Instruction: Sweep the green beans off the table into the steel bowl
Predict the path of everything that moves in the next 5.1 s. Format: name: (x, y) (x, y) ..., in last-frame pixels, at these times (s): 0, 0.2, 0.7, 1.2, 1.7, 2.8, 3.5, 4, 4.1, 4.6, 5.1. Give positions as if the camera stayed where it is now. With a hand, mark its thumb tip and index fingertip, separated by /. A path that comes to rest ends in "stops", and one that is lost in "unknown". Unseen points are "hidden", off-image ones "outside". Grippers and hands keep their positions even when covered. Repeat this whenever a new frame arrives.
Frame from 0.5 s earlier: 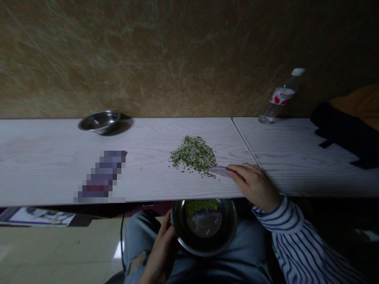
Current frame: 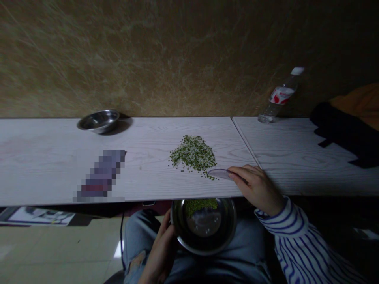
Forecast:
large steel bowl with green beans: (204, 225) (203, 224) (204, 225) (203, 225) (202, 224) (200, 225) (199, 224) (197, 224) stops
clear plastic protractor scraper: (220, 174) (220, 173) (217, 175) (221, 170) (219, 168) (215, 168) (212, 169) (214, 167) (212, 167) (207, 168) (209, 170)
left hand: (180, 223)/(178, 203) (179, 223)/(176, 203) (180, 224)/(178, 203) (180, 223)/(177, 203) (178, 223)/(176, 203) (176, 223)/(175, 202) (175, 223)/(173, 202) stops
right hand: (231, 175)/(225, 173) (231, 174)/(225, 172) (229, 175)/(223, 173) (231, 171)/(226, 168) (228, 170)/(223, 166) (224, 169)/(219, 165) (222, 171)/(216, 167) (223, 167)/(218, 164) (221, 168)/(216, 165) (217, 168)/(211, 165) (217, 169)/(212, 167)

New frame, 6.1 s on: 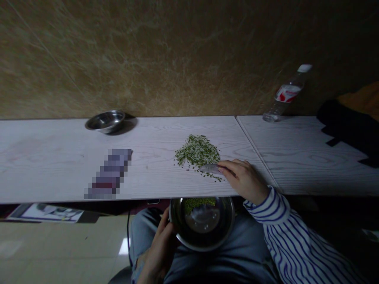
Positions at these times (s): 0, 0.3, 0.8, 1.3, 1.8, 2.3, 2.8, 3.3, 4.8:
large steel bowl with green beans: (202, 222) (201, 222) (200, 221) (209, 219) (211, 221) (205, 221) (197, 221) (195, 221) (183, 220)
clear plastic protractor scraper: (211, 169) (210, 165) (208, 170) (229, 169) (222, 178) (212, 187) (206, 172) (196, 187) (199, 168)
left hand: (178, 218)/(175, 200) (177, 219)/(174, 200) (177, 218)/(175, 201) (187, 218)/(182, 199) (188, 220)/(183, 200) (182, 220)/(178, 200) (174, 222)/(170, 200) (172, 222)/(171, 201) (160, 222)/(159, 202)
right hand: (221, 168)/(215, 166) (219, 166)/(214, 163) (216, 169)/(211, 166) (237, 172)/(232, 167) (230, 181)/(225, 175) (222, 187)/(218, 183) (213, 173)/(210, 170) (205, 187)/(201, 184) (204, 166)/(202, 164)

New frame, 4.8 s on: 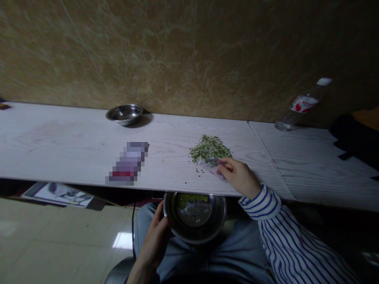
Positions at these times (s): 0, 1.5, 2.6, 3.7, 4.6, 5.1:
large steel bowl with green beans: (195, 215) hidden (211, 238) (206, 224) (200, 221) (202, 220)
clear plastic protractor scraper: (213, 167) (196, 171) (219, 179) (249, 176) (191, 153) (195, 153)
right hand: (218, 166)/(216, 164) (203, 168)/(199, 167) (225, 178)/(221, 174) (254, 174)/(250, 171) (194, 153)/(195, 155) (197, 154)/(198, 155)

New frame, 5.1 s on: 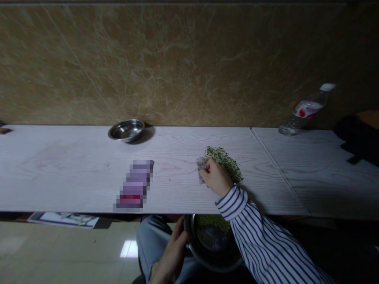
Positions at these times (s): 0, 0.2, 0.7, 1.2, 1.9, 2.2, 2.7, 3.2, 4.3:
large steel bowl with green beans: (214, 239) (218, 238) (224, 239) (222, 241) (222, 239) (222, 237) stops
clear plastic protractor scraper: (201, 169) (208, 169) (221, 171) (234, 165) (229, 176) (232, 181) (228, 188) (234, 191) (238, 200)
left hand: (188, 228)/(185, 215) (192, 225)/(187, 212) (199, 224)/(196, 213) (196, 226)/(193, 213) (197, 227)/(195, 213) stops
right hand: (203, 170)/(205, 171) (210, 171)/(212, 173) (222, 170)/(226, 172) (242, 168)/(240, 170) (234, 180)/(229, 179) (238, 185)/(232, 183) (237, 192)/(231, 192) (246, 197)/(241, 196) (253, 206)/(247, 206)

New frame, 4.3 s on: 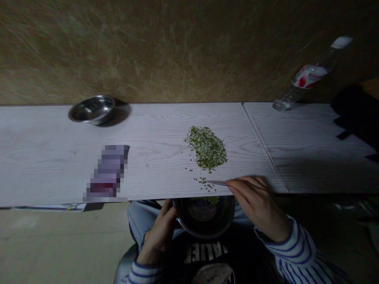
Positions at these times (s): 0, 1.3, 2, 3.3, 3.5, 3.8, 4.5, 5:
clear plastic protractor scraper: (218, 183) (216, 181) (215, 185) (217, 192) (215, 191) (214, 192) (212, 187) (213, 179)
right hand: (232, 188)/(226, 189) (227, 186)/(221, 185) (228, 190)/(221, 188) (232, 198)/(226, 197) (230, 198)/(225, 197) (230, 198)/(223, 197) (225, 191)/(219, 190) (225, 184)/(220, 182)

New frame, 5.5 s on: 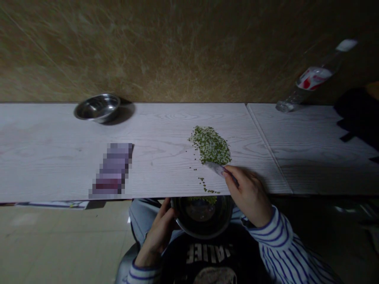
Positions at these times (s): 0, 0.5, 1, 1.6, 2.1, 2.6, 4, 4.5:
large steel bowl with green beans: (201, 213) (199, 212) (198, 212) (196, 211) (193, 211) (194, 211) (207, 216) (210, 216)
clear plastic protractor scraper: (216, 169) (210, 163) (207, 162) (206, 158) (197, 152) (177, 144) (198, 179) (220, 165)
left hand: (178, 210)/(172, 195) (176, 209)/(173, 194) (173, 209)/(170, 194) (171, 208)/(169, 193) (168, 208)/(166, 192) (169, 211)/(170, 192) (181, 214)/(180, 195) (185, 215)/(183, 195)
right hand: (227, 174)/(221, 170) (218, 168)/(214, 165) (212, 166)/(210, 162) (212, 162)/(210, 157) (204, 154)/(201, 151) (182, 143)/(180, 141) (204, 175)/(200, 176) (224, 164)/(222, 163)

